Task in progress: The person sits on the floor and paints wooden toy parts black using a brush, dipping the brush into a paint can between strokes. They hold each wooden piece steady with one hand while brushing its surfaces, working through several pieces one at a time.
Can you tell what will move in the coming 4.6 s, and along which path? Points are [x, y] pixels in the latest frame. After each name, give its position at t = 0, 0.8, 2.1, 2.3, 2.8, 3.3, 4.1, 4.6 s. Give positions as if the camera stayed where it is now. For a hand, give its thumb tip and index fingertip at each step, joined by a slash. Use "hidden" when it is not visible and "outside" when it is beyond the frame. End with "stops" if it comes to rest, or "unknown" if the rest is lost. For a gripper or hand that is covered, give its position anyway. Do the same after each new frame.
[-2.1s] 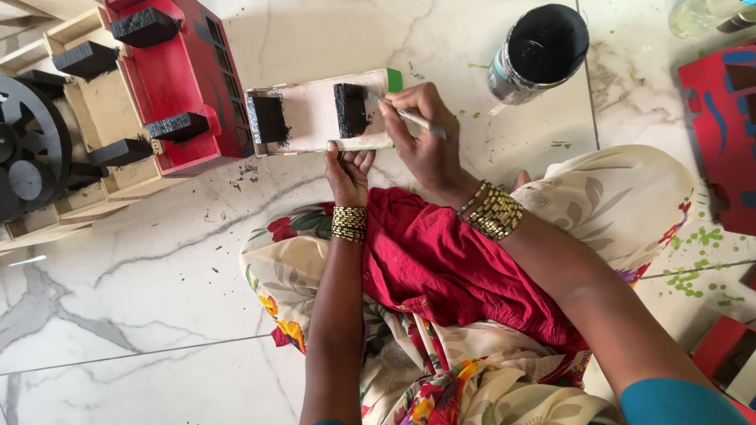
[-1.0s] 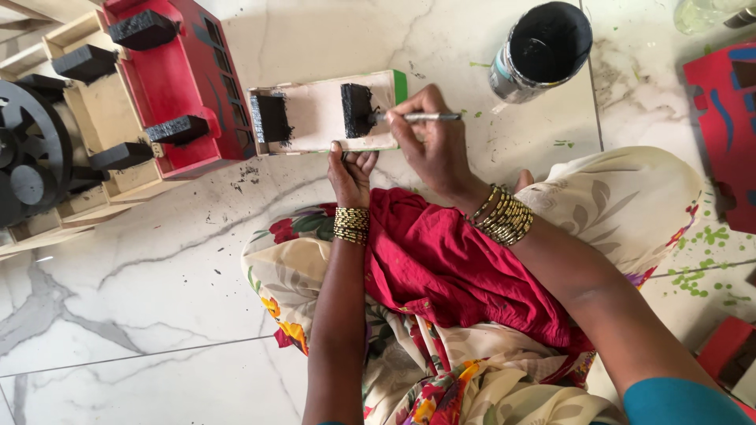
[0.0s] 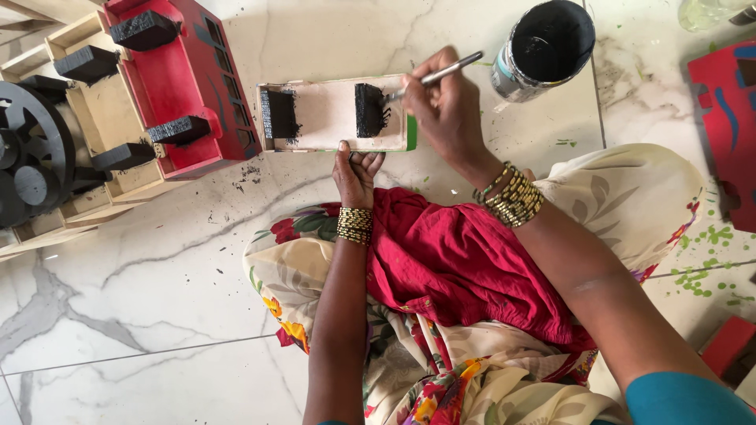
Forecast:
green and blue wooden toy truck: [337, 114] [335, 110] [334, 112] [335, 111] [336, 111] [347, 110] stops
paintbrush: [435, 77] [427, 123] [428, 97] [427, 95] [435, 105] [408, 139] [423, 135] [429, 124]
left hand: [340, 145]/[355, 141] [340, 142]/[354, 138] [339, 145]/[352, 141] [340, 145]/[353, 141] [342, 142]/[354, 140] [359, 137]/[360, 139] stops
right hand: [408, 75]/[420, 77] [405, 120]/[415, 118] [402, 94]/[411, 94] [402, 88]/[408, 91] [418, 102]/[420, 98] [402, 139]/[403, 138] [412, 131]/[416, 133] [419, 116]/[420, 119]

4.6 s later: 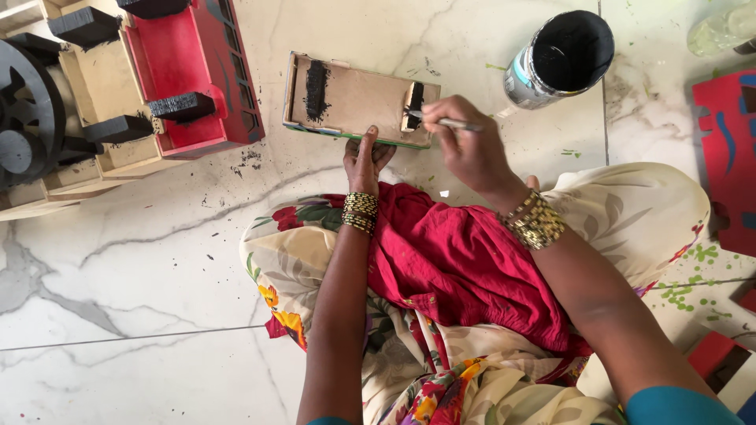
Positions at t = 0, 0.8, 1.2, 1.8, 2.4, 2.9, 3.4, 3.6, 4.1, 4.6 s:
green and blue wooden toy truck: [360, 102] [350, 103] [356, 100] [356, 97] [363, 100] [403, 110] [403, 109] [395, 106] [390, 112] [387, 112]
paintbrush: [444, 122] [444, 127] [505, 105] [510, 99] [511, 98] [550, 88] [517, 83] [529, 84] [505, 74] [489, 74]
left hand: [370, 131]/[370, 132] [354, 130]/[359, 130] [355, 126]/[364, 126] [260, 131]/[252, 126] [282, 76]/[286, 76] [318, 126]/[322, 127] [390, 183]/[329, 129] [385, 180]/[323, 135] [393, 188]/[322, 144] [389, 185]/[321, 147]
right hand: [435, 113]/[436, 116] [434, 115]/[432, 121] [494, 102]/[500, 97] [503, 96]/[509, 90] [505, 96]/[511, 88] [543, 80]/[549, 78] [505, 73]/[512, 73] [517, 78]/[525, 76] [491, 66]/[498, 66] [479, 65]/[485, 64]

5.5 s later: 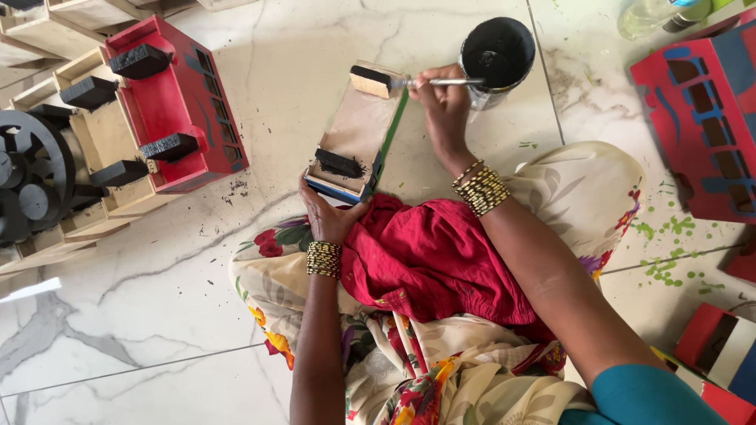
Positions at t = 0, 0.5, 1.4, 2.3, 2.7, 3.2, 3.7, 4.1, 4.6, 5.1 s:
paintbrush: [438, 81] [424, 86] [431, 79] [516, 5] [523, 32] [548, 30] [578, 20] [539, 38] [434, 72] [429, 68]
right hand: [420, 79]/[426, 77] [410, 84]/[416, 82] [417, 77]/[423, 78] [504, 9]/[512, 7] [509, 41]/[510, 37] [539, 27]/[548, 21] [560, 19]/[576, 11] [527, 35]/[535, 32] [418, 73]/[426, 72] [411, 67]/[419, 68]

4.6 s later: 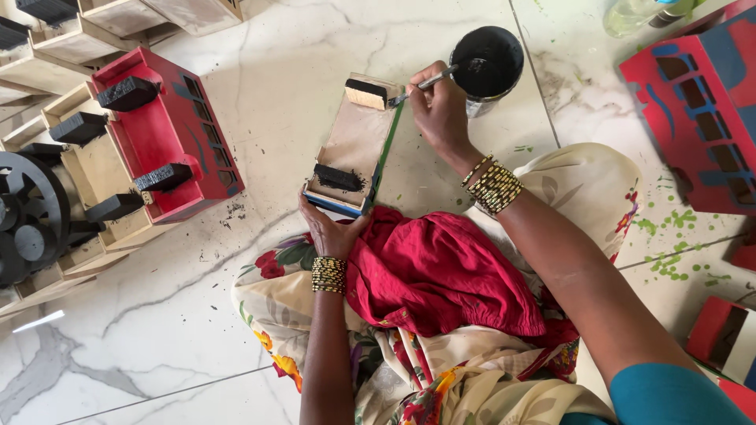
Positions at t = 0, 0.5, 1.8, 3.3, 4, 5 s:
green and blue wooden toy truck: [356, 145] [354, 145] [354, 145] [356, 138] [366, 131] [330, 133]
paintbrush: [424, 84] [419, 80] [410, 78] [475, 51] [471, 57] [421, 69]
left hand: [368, 214]/[302, 188] [370, 213]/[303, 187] [371, 213]/[303, 188] [313, 199]/[320, 191] [333, 173]/[324, 181] [344, 195]/[261, 172]
right hand: [408, 85]/[416, 84] [401, 80]/[410, 81] [399, 79]/[404, 77] [461, 53]/[467, 44] [460, 56]/[467, 48] [410, 76]/[414, 71]

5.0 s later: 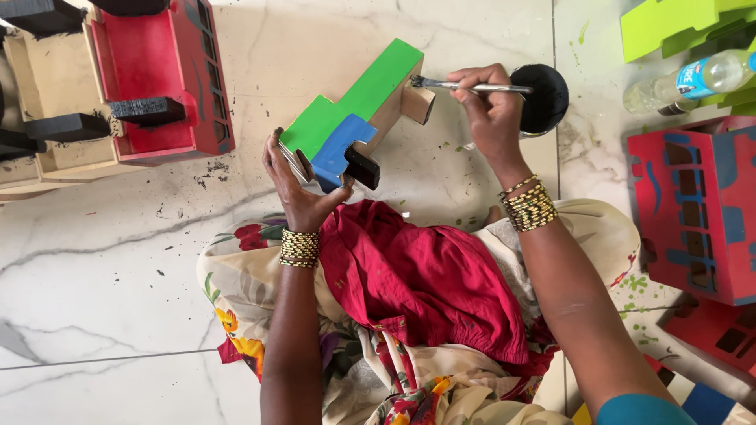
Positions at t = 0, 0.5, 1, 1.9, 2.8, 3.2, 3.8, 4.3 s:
paintbrush: [471, 86] [468, 87] [477, 90] [487, 90] [476, 87] [489, 84] [471, 92] [464, 100]
right hand: [457, 89]/[465, 85] [455, 88]/[463, 87] [463, 92]/[470, 88] [473, 92]/[479, 89] [463, 90]/[470, 87] [474, 85]/[483, 84] [458, 95]/[465, 94] [449, 101]/[456, 99]

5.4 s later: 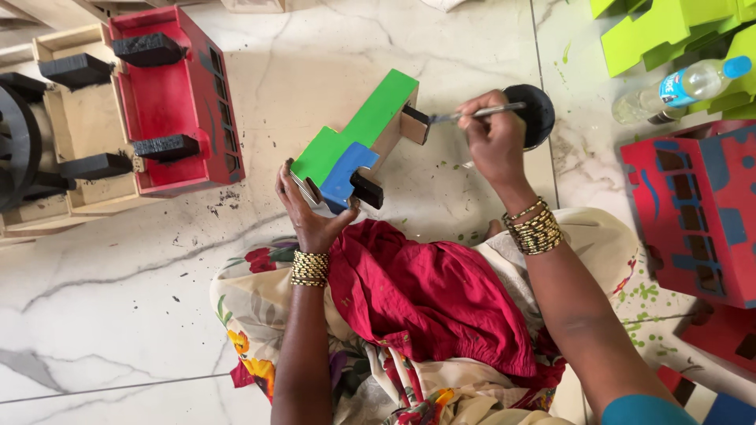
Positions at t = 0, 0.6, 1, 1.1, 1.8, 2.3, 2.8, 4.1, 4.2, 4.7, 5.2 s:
green and blue wooden toy truck: [356, 142] [357, 140] [352, 139] [349, 138] [341, 138] [344, 163] [344, 163] [344, 163] [344, 163] [344, 163] [332, 146]
paintbrush: [476, 113] [467, 116] [493, 105] [503, 103] [524, 89] [528, 94] hidden hidden [585, 95] [535, 124] [543, 114]
red cloth: [428, 300] [428, 300] [428, 300] [428, 300] [428, 300] [433, 295] [407, 320] [453, 310] [439, 306] stops
left hand: [354, 205]/[285, 164] [355, 204]/[284, 164] [350, 203]/[276, 167] [343, 198]/[273, 165] [276, 157]/[270, 170] [408, 244]/[368, 240] [335, 351]/[326, 329] [517, 394]/[539, 356] [490, 362]/[496, 332] [295, 198]/[249, 189] [337, 184]/[262, 138]
right hand: [463, 115]/[467, 113] [461, 116]/[467, 113] [480, 106]/[487, 105] [487, 104]/[497, 100] [512, 90]/[525, 84] [515, 92]/[530, 85] [516, 95]/[532, 103] [585, 81]/[599, 98] [554, 100]/[571, 104] [526, 121]/[546, 116] [537, 113]/[557, 109]

